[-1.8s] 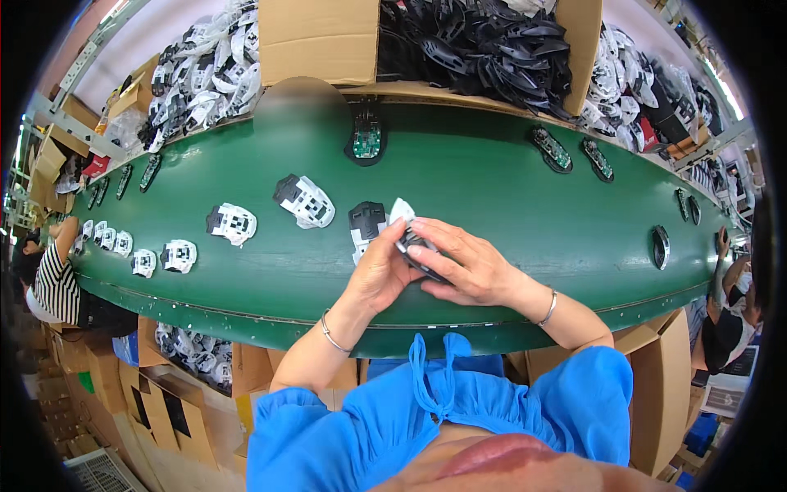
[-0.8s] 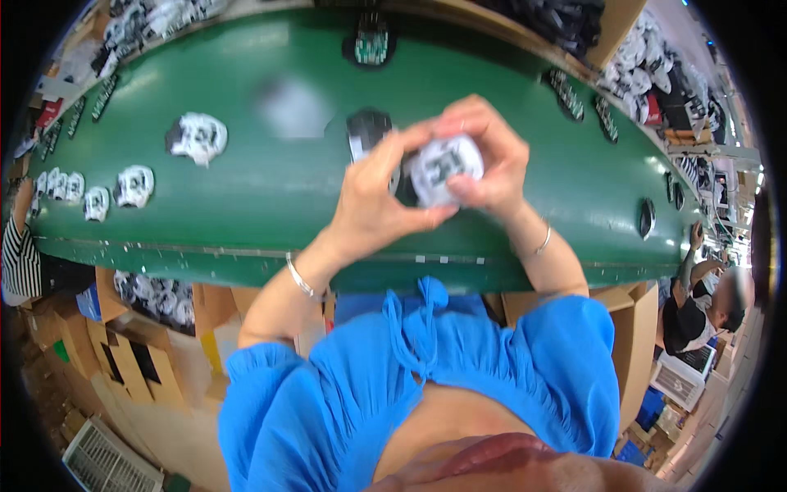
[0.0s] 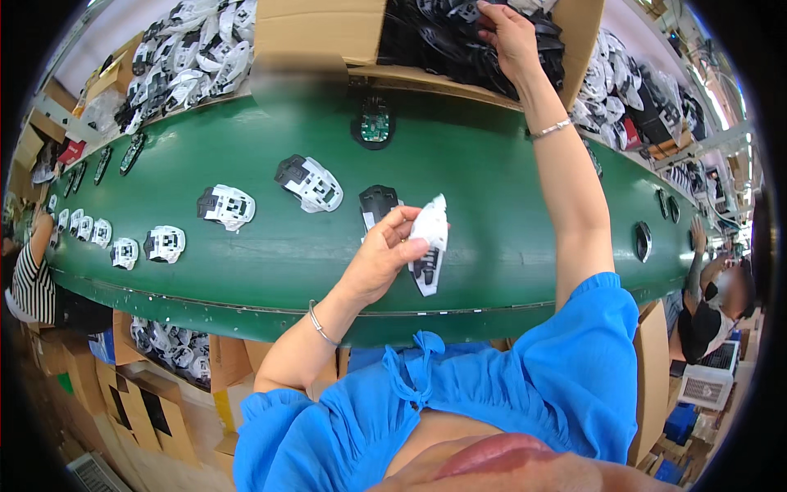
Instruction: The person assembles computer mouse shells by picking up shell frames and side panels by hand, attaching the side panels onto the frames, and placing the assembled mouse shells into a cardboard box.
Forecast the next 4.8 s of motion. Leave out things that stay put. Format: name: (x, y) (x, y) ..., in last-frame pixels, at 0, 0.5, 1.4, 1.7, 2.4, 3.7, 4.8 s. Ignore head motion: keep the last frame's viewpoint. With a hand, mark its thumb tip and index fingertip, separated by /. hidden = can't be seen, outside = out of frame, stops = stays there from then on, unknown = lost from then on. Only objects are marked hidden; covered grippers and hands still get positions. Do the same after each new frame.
white and black mouse shell frame: (428, 245) (433, 228) (448, 238) (444, 237) (455, 233) (449, 245) (458, 273)
black side panel: (487, 25) (470, 202) (455, 227) (452, 228) (462, 227) (458, 270) (458, 290)
left hand: (424, 241)/(430, 214) (403, 188)/(438, 199) (457, 255)/(445, 219) (458, 251)/(433, 199) (458, 248)/(442, 193) (446, 287)/(431, 207) (432, 304)/(428, 255)
right hand: (480, 9)/(477, 14) (479, 209)/(471, 202) (460, 232)/(473, 198) (460, 243)/(476, 229) (468, 230)/(491, 231) (468, 273)/(487, 211) (458, 281)/(456, 243)

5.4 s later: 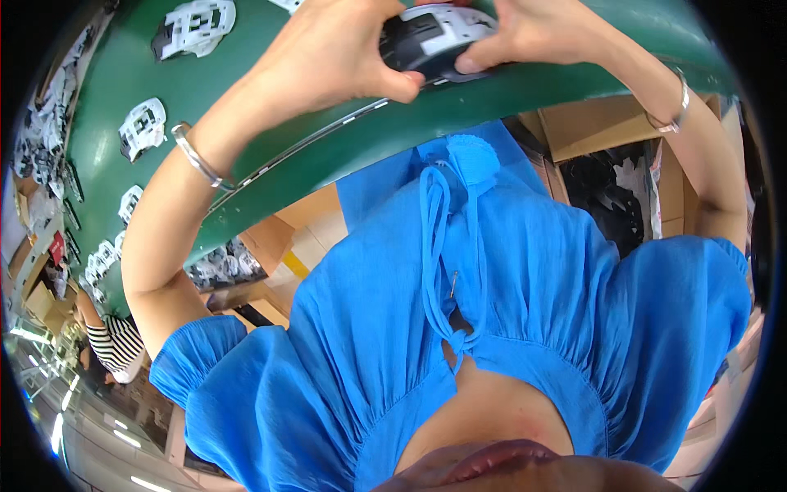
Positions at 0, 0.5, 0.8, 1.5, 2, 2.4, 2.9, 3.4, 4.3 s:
white and black mouse shell frame: (437, 37) (409, 40) (425, 61) hidden hidden hidden hidden hidden hidden
white and black mouse shell frame: (288, 4) (288, 4) (288, 4) outside (173, 102) (155, 107) (189, 66) (183, 33) (165, 22)
white and black mouse shell frame: (194, 28) (194, 28) (194, 28) (194, 28) (107, 118) stops
black side panel: (440, 64) (417, 50) (427, 62) outside hidden hidden hidden hidden hidden
left hand: (404, 78)/(391, 29) (370, 120)/(360, 32) (394, 133)/(386, 60) outside (198, 86)/(149, 55) (123, 117)/(104, 126) (223, 71)/(168, 69) (162, 18)/outside (274, 9)/outside
right hand: (480, 67)/(441, 8) outside outside/(436, 24) unknown

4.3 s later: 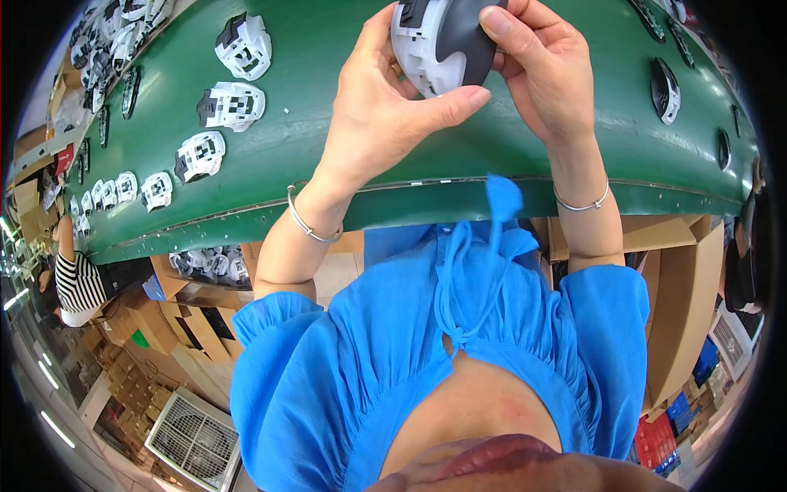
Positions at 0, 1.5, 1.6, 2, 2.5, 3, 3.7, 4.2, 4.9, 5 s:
white and black mouse shell frame: (430, 44) (312, 35) (313, 33) (306, 37) (291, 46) (294, 53) (295, 52) (336, 44) (391, 112) (408, 115)
black side panel: hidden hidden hidden hidden (330, 12) (323, 20) (320, 29) (367, 54) (401, 141) (413, 140)
left hand: (492, 97)/outside (310, 35)/(355, 23) (309, 34)/(350, 21) (307, 41)/(332, 30) (256, 30)/(338, 4) (257, 25)/outside (326, 68)/(326, 29) (371, 100)/(328, 26) (390, 162)/(393, 95) (384, 155)/(384, 90)
right hand: (484, 20)/(485, 12) outside outside unknown

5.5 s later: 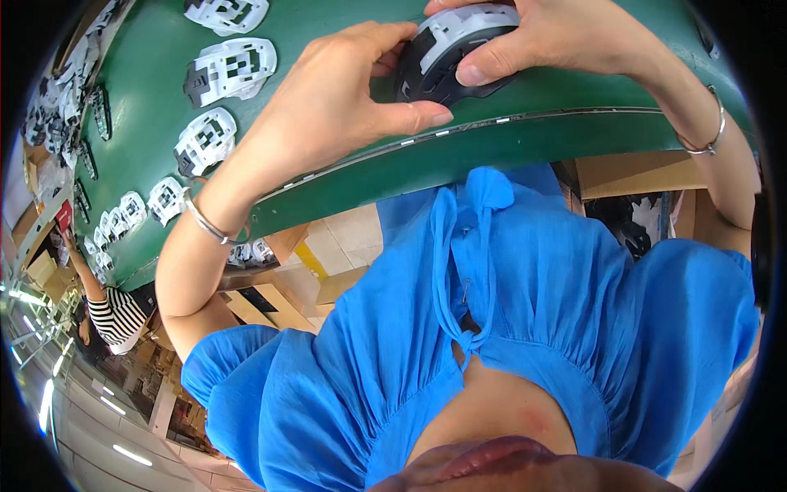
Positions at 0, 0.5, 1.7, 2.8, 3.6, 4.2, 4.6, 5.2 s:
white and black mouse shell frame: (228, 10) (228, 10) (238, 4) (188, 6) (152, 76) (222, 47) (354, 111) (340, 222)
black side panel: hidden hidden hidden hidden (144, 57) (240, 9) (464, 129) (396, 266)
left hand: (438, 116)/(417, 37) (426, 103)/(420, 35) (243, 30)/outside (119, 40)/outside (112, 89)/(140, 65) (165, 34)/(187, 21) (447, 220)/(292, 38) (392, 283)/(313, 140)

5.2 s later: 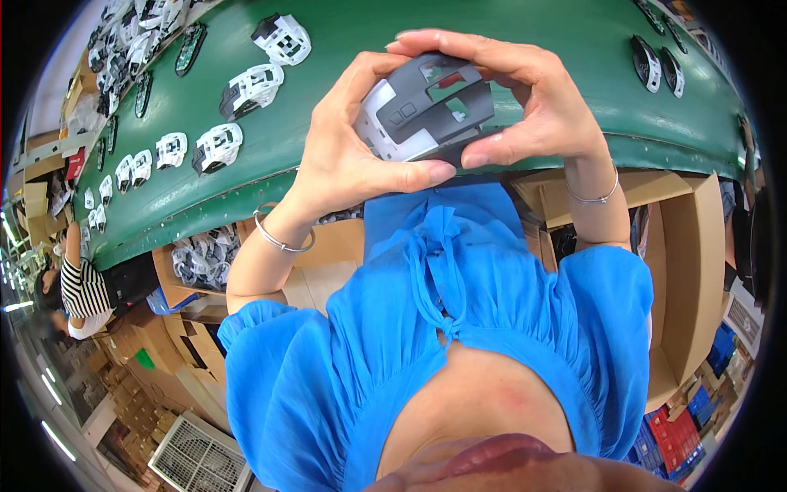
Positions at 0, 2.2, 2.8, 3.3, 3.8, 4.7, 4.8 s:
white and black mouse shell frame: (251, 91) (251, 91) (251, 91) (251, 91) (251, 91) (195, 79) (203, 80)
white and black mouse shell frame: (218, 148) (218, 148) (218, 148) (218, 148) (218, 148) (176, 150) (182, 147)
left hand: (445, 171)/(416, 71) (393, 159)/(400, 147) (384, 149)/(392, 134) (317, 126)/(317, 110) (291, 101)/(257, 75) (239, 69)/(229, 57) (254, 65)/(245, 56)

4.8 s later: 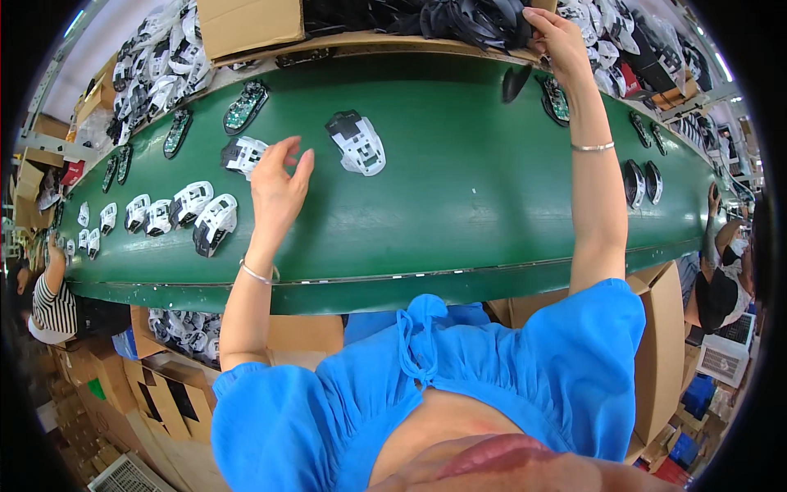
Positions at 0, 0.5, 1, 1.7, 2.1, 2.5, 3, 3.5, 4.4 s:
white and black mouse shell frame: (355, 143) (366, 137) (399, 135) (370, 171) (378, 207) (376, 199) (357, 190) (363, 186) (354, 192)
black side panel: (516, 27) (480, 200) stops
black side panel: (514, 82) (514, 82) (551, 109) (503, 112) (408, 194) (422, 193) (405, 188) (395, 184) (393, 176)
left hand: (309, 155)/(299, 140) (354, 117)/(317, 110) (398, 147)/(377, 105) (367, 163)/(372, 148) (377, 211)/(385, 181) (385, 203)/(386, 176) (349, 167)/(360, 163) (395, 206)/(368, 161) (377, 176)/(363, 149)
right hand: (526, 15)/(521, 15) (491, 177)/(482, 168) (544, 112)/(556, 109) (509, 130)/(511, 120) (403, 149)/(392, 138) (405, 169)/(398, 174) (420, 165)/(415, 176) (402, 184)/(406, 179) (381, 218)/(375, 194)

